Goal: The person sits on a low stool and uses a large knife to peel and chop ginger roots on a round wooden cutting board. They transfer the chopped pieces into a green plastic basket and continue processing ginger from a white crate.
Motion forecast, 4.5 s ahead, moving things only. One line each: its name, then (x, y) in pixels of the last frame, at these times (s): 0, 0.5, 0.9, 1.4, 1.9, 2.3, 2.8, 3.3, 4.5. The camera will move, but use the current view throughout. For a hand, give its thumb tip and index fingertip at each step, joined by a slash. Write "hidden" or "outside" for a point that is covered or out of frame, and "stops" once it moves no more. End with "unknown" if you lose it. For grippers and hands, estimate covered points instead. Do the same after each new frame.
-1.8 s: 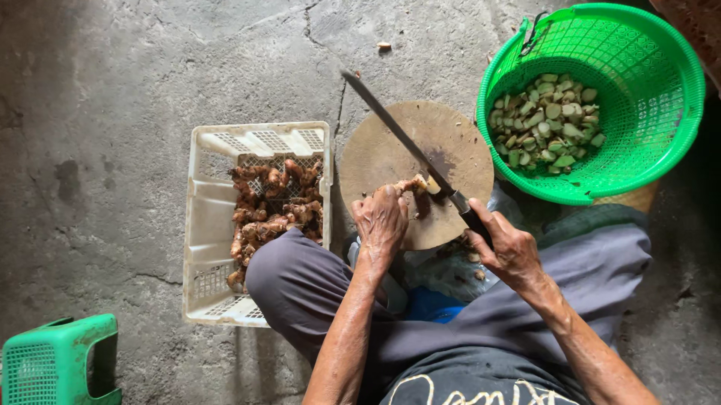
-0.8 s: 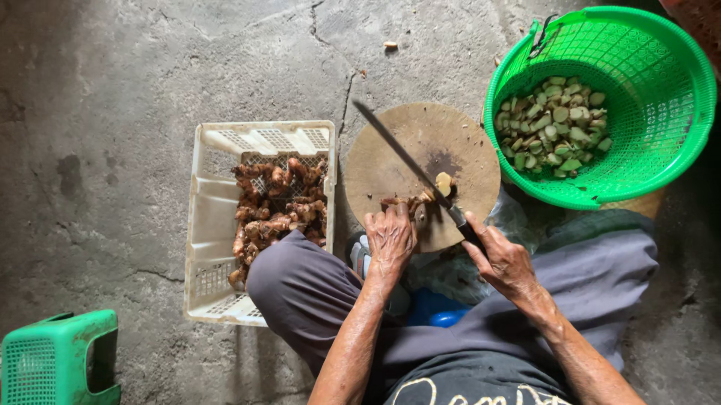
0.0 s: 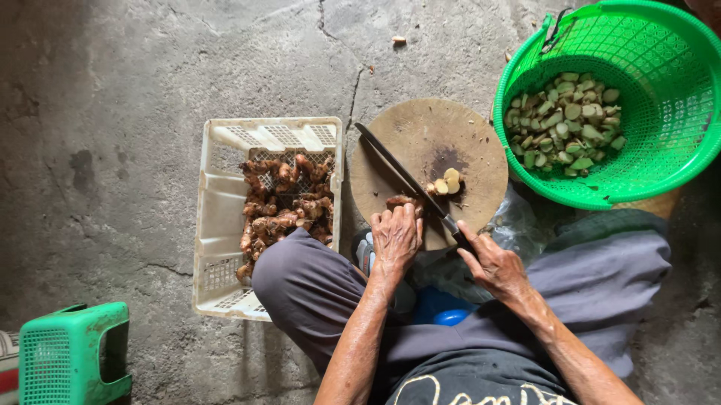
large knife with black handle: (412, 183) (409, 186) (539, 144) (432, 140) (419, 152) (423, 154) (417, 171) (423, 157) (416, 155)
slender ginger root: (401, 204) (398, 203) (415, 196) (433, 196) stops
left hand: (421, 219)/(410, 210) (418, 219)/(408, 214) (419, 213)/(413, 208) (424, 212)/(417, 193) (422, 205)/(416, 194) (422, 213)/(417, 198) (420, 206)/(415, 194) (425, 205)/(419, 197) (428, 206)/(422, 202)
right hand: (460, 250)/(461, 215) (458, 259)/(458, 226) (555, 232)/(575, 200) (490, 240)/(499, 206) (479, 245)/(483, 212) (482, 243)/(487, 209) (471, 248)/(470, 215) (471, 235)/(476, 200) (472, 248)/(474, 216)

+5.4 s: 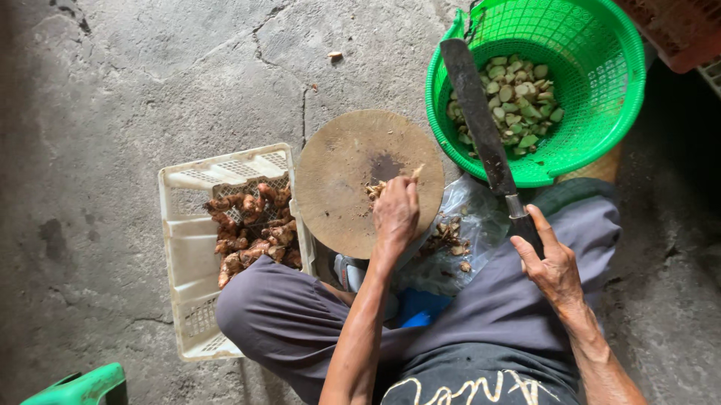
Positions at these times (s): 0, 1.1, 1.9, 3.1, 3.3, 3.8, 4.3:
large knife with black handle: (489, 144) (371, 199) (459, 165) (417, 158) (415, 151) (423, 138) (425, 136)
slender ginger root: (383, 188) (395, 177) (445, 128) hidden hidden hidden hidden
left hand: (412, 185)/(409, 187) (383, 219)/(373, 210) (323, 217)/(310, 213) (186, 298)/(193, 291) (248, 277)/(250, 270) (265, 257)/(268, 257) (275, 259)/(277, 259)
right hand: (515, 241)/(532, 205) (426, 250)/(418, 218) (497, 242)/(505, 208) (465, 220)/(469, 190) (465, 217)/(470, 188) (467, 214)/(475, 187) (471, 218)/(478, 184)

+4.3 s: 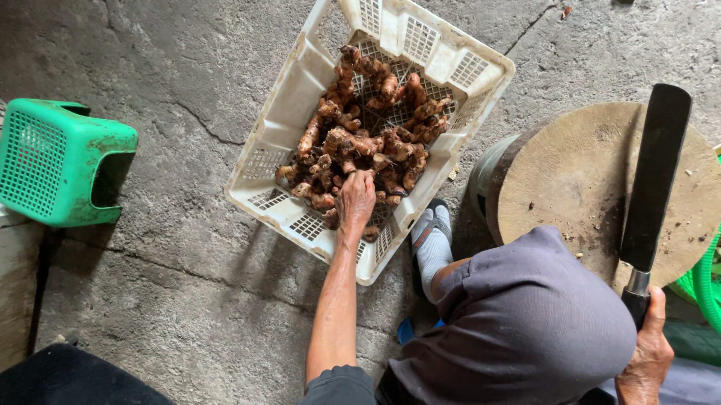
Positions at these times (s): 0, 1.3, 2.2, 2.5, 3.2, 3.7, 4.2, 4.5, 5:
large knife with black handle: (651, 200) (632, 214) (632, 223) (616, 228) (653, 226) (633, 230) (604, 215) (640, 206) (649, 218)
small knobby ginger root: hidden (606, 223) (583, 252) (581, 250) (597, 248) (585, 244) (584, 239) (595, 242) (590, 244)
left hand: (368, 177)/(368, 177) (582, 221)/(573, 220) (570, 256)/(555, 245) (571, 257)/(557, 246) (578, 259)/(569, 245) (572, 256)/(565, 246) (570, 253)/(565, 245) (574, 256)/(570, 245) (566, 256)/(570, 242)
right hand: (611, 315)/(659, 297) (599, 309)/(640, 285) (599, 333)/(650, 312) (591, 327)/(634, 304) (618, 341)/(669, 321) (606, 338)/(656, 317) (592, 321)/(621, 288) (600, 330)/(645, 307) (617, 339)/(670, 317)

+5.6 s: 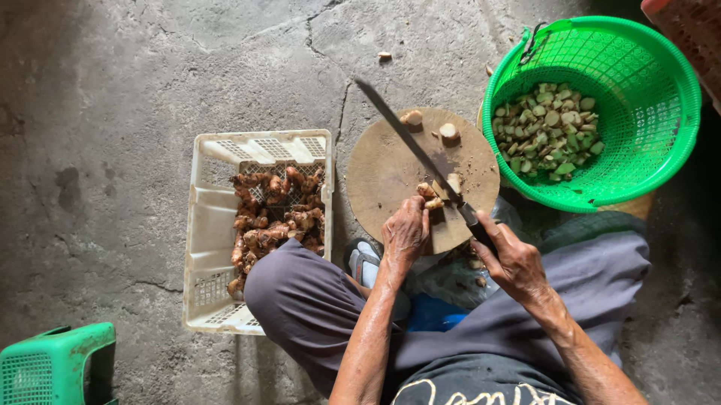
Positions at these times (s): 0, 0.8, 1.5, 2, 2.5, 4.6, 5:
large knife with black handle: (421, 158) (421, 174) (411, 182) (413, 215) (567, 192) (544, 75) (580, 250)
small knobby ginger root: (429, 197) (429, 205) (416, 203) (442, 203) hidden hidden hidden
left hand: (426, 212)/(420, 204) (427, 211)/(421, 203) (426, 212)/(419, 206) (340, 191)/(335, 186) (423, 129)/(413, 112) (425, 235)/(422, 196) (523, 134)/(517, 116)
right hand: (476, 248)/(481, 214) (464, 249)/(468, 215) (459, 252)/(460, 219) (468, 286)/(465, 250) (589, 288)/(607, 254) (585, 126)/(590, 102) (646, 314)/(670, 282)

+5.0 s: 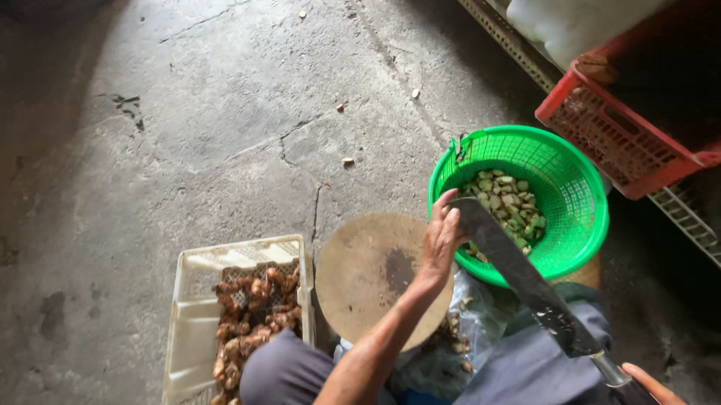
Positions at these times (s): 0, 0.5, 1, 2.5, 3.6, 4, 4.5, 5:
large knife with black handle: (546, 304) (580, 253) (417, 227) (404, 241) (392, 259) (397, 261) (393, 259) (382, 274)
large branched ginger root: hidden hidden hidden (372, 289) (389, 304) (395, 299) (391, 306) (391, 306)
left hand: (454, 211)/(450, 193) (450, 218)/(431, 190) (199, 340)/(208, 337) (352, 299)/(352, 293) (376, 319)/(362, 307) (379, 320)/(378, 308) (364, 320)/(376, 297) (365, 318)/(370, 297)
right hand: (623, 365)/(635, 328) (582, 334)/(605, 304) (460, 293)/(461, 265) (443, 307)/(446, 274) (432, 328)/(435, 295) (438, 327)/(439, 293) (443, 329)/(441, 293) (444, 339)/(435, 304)

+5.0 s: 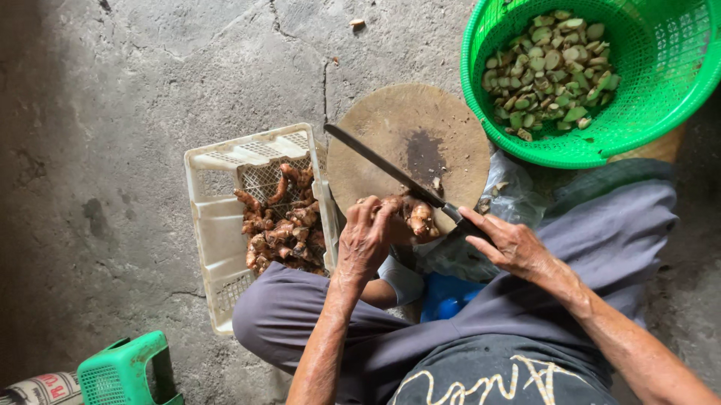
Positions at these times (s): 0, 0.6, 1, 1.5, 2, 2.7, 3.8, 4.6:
large knife with black handle: (401, 178) (397, 148) (406, 170) (398, 183) (396, 140) (422, 165) (453, 170) (427, 164)
large branched ginger root: (410, 214) (400, 211) (400, 211) (401, 211) (400, 208) (364, 191) (361, 182) (403, 194)
left hand: (382, 225)/(387, 203) (384, 221)/(379, 201) (381, 215)/(376, 201) (381, 213)/(375, 198) (381, 212)/(374, 199) (366, 194)/(354, 167) (397, 213)/(397, 208) (408, 234)/(395, 208)
right hand: (470, 244)/(463, 209) (474, 253)/(475, 218) (465, 242)/(462, 205) (463, 249)/(455, 215) (473, 248)/(476, 211) (481, 240)/(482, 203) (505, 254)/(511, 215) (476, 246)/(480, 208)

